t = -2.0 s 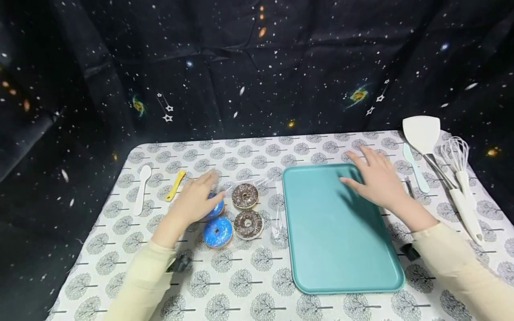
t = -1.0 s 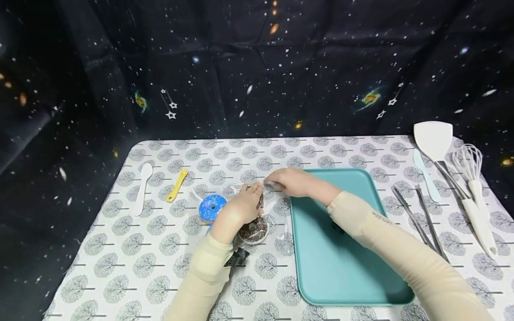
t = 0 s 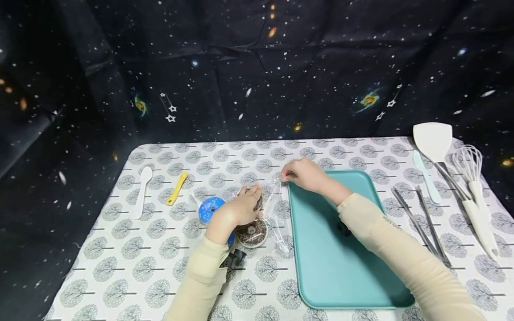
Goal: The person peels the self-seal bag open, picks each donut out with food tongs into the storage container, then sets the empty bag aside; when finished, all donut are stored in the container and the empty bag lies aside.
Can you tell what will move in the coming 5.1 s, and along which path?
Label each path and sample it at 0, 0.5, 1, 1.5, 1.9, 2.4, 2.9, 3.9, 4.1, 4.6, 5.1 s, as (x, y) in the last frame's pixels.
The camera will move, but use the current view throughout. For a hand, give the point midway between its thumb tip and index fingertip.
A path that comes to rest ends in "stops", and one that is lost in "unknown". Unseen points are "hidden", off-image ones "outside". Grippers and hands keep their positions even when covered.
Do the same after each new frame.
right hand: (279, 178) (273, 184) (274, 189) (277, 187) (274, 198) (282, 198) (278, 215) (272, 239) (278, 241) (288, 244) (311, 247)

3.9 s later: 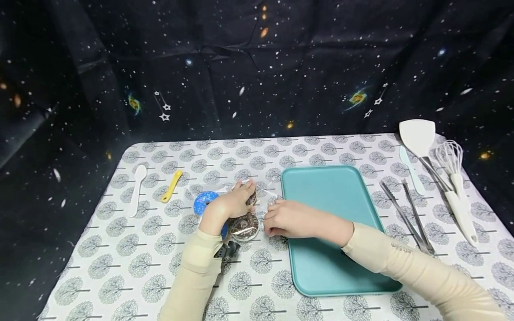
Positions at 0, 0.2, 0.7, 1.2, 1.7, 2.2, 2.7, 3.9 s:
metal food tongs: (410, 217) (410, 217) (410, 217) (410, 217) (410, 217) (410, 217) (412, 214) (403, 196)
left hand: (253, 194) (253, 194) (252, 193) (249, 192) (248, 190) (252, 200) (258, 205) (253, 193)
right hand: (266, 233) (272, 234) (281, 237) (303, 239) (352, 216) (410, 207) (404, 219) (407, 208)

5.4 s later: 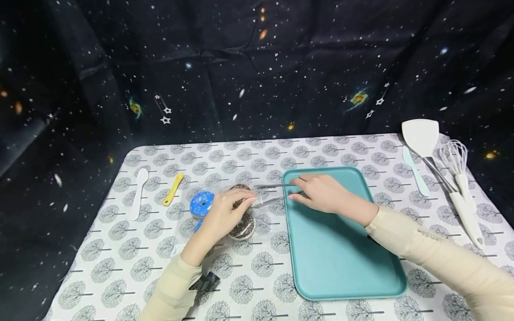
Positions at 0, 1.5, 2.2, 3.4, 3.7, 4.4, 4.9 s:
metal food tongs: (281, 191) (264, 193) (315, 191) (348, 189) (338, 189) (276, 214) (263, 214)
chocolate sprinkled donut with tan base: (239, 194) (239, 195) (281, 189) (306, 184) stops
right hand: (286, 190) (278, 194) (323, 195) (349, 188) (339, 190) (288, 207) (275, 207)

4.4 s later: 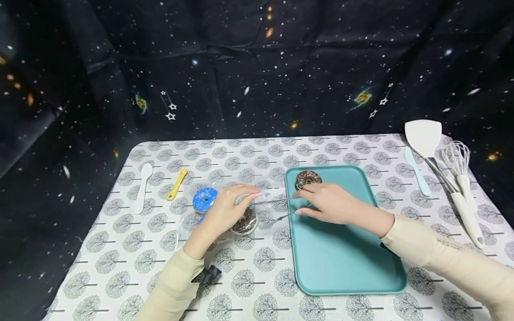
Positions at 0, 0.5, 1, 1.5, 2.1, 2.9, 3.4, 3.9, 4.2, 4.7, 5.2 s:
metal food tongs: (280, 209) (268, 209) (268, 212) (285, 207) (332, 194) (377, 184) (379, 186) (361, 192) (334, 197) (290, 196) (259, 196)
chocolate sprinkled donut with white base: (244, 221) (244, 221) (243, 221) (256, 213) (299, 191) (342, 178) stops
right hand: (291, 204) (278, 204) (281, 212) (295, 207) (341, 197) (383, 190) (384, 189) (366, 193) (341, 195) (302, 193) (266, 192)

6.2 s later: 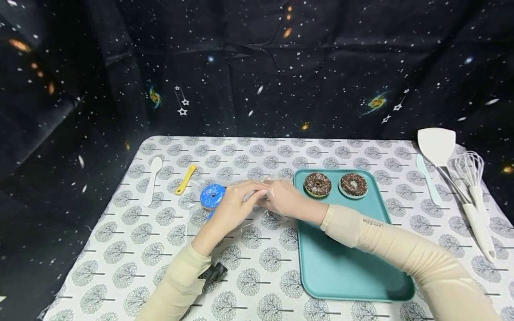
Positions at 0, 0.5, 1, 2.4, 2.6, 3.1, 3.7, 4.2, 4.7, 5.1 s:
metal food tongs: (247, 196) (244, 195) (242, 196) (330, 199) (348, 207) (371, 231) (371, 244) (380, 232) (340, 202) (296, 204)
blue sprinkled donut: (213, 196) (213, 196) (209, 196) (294, 189) (311, 198) (331, 225) (331, 242) stops
right hand: (253, 195) (250, 193) (249, 195) (338, 206) (356, 215) (377, 236) (378, 245) (387, 232) (347, 202) (308, 202)

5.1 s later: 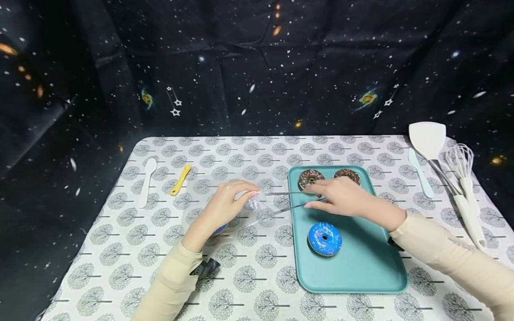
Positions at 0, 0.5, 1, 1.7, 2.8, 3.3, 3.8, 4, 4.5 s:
metal food tongs: (289, 201) (262, 206) (247, 208) (243, 211) (306, 207) (354, 207) (396, 227) (405, 234) (414, 248)
blue sprinkled donut: (220, 229) (220, 229) (220, 229) hidden (271, 208) (317, 200) (353, 217) (359, 225) (366, 240)
right hand: (301, 199) (269, 202) (256, 204) (255, 209) (316, 211) (365, 216) (405, 237) (414, 244) (423, 254)

